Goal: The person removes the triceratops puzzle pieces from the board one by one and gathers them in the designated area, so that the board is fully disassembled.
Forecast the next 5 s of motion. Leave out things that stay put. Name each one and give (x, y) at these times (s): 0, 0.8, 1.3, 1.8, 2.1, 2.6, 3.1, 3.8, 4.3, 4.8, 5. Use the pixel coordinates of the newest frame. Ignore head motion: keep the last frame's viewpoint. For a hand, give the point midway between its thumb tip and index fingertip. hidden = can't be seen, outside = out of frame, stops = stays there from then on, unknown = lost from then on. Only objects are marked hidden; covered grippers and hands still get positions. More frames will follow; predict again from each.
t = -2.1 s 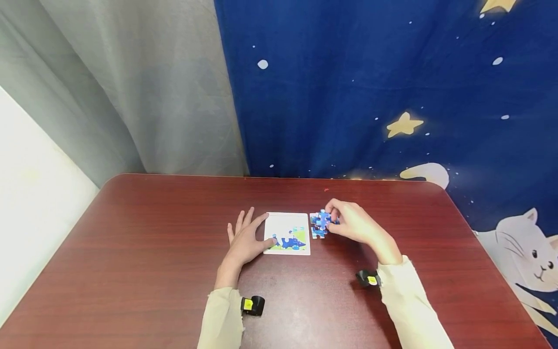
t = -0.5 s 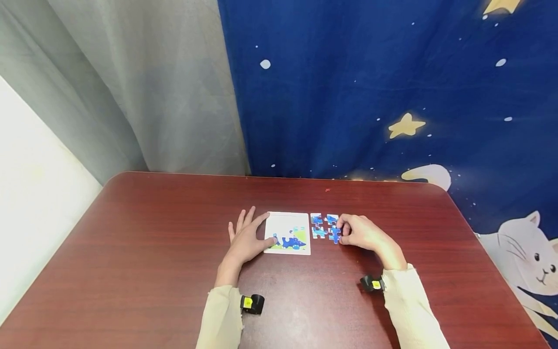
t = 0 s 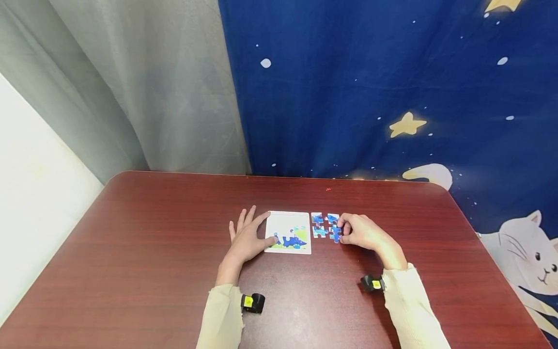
pale green and yellow edge puzzle piece: (302, 231) (302, 231) (302, 231) (300, 231) (299, 231) (299, 231) (299, 230) (347, 227) (352, 230) stops
right hand: (336, 235) (310, 233) (300, 234) (299, 233) (299, 233) (299, 233) (300, 231) (347, 230) (353, 232) stops

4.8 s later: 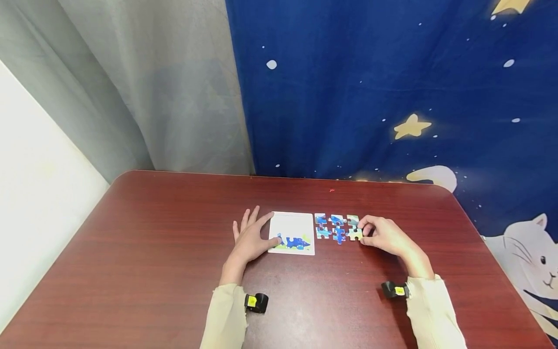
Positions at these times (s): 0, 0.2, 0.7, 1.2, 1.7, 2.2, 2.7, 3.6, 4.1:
right hand: (357, 236) (357, 236) (357, 237) (357, 237) (356, 231) (296, 233) (280, 243) stops

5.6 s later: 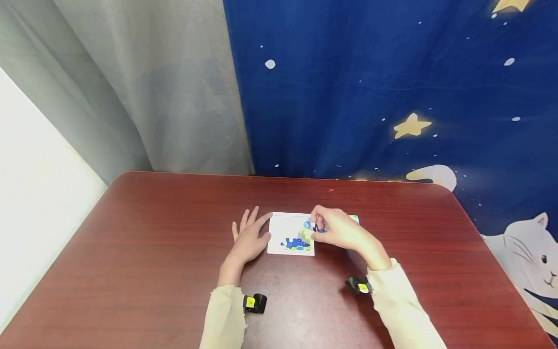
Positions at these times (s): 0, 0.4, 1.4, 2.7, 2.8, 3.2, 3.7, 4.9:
green and blue corner puzzle piece: (309, 229) (321, 241) (324, 247) stops
right hand: (307, 231) (322, 245) (324, 251) (323, 253) (323, 252) (311, 248) (295, 243) (295, 241)

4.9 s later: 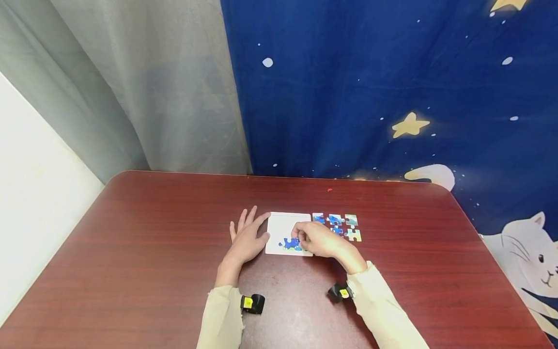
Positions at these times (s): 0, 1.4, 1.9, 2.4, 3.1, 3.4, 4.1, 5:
dark blue edge puzzle piece: (290, 243) (290, 243) (290, 243) (290, 243) (292, 236) (312, 229) (340, 244) (340, 249)
right hand: (293, 240) (289, 245) (289, 246) (289, 245) (294, 237) (313, 228) (342, 245) (342, 250)

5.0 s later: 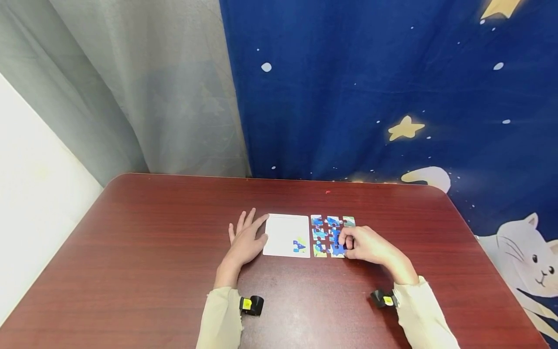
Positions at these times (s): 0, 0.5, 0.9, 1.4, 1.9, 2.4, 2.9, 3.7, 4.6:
corner puzzle piece with blue tail: (299, 246) (299, 246) (299, 246) (299, 246) (299, 246) (299, 246) (300, 244) (298, 244) (355, 239)
right hand: (340, 251) (340, 251) (340, 251) (341, 250) (328, 245) (298, 248) (297, 248) (297, 248) (355, 245)

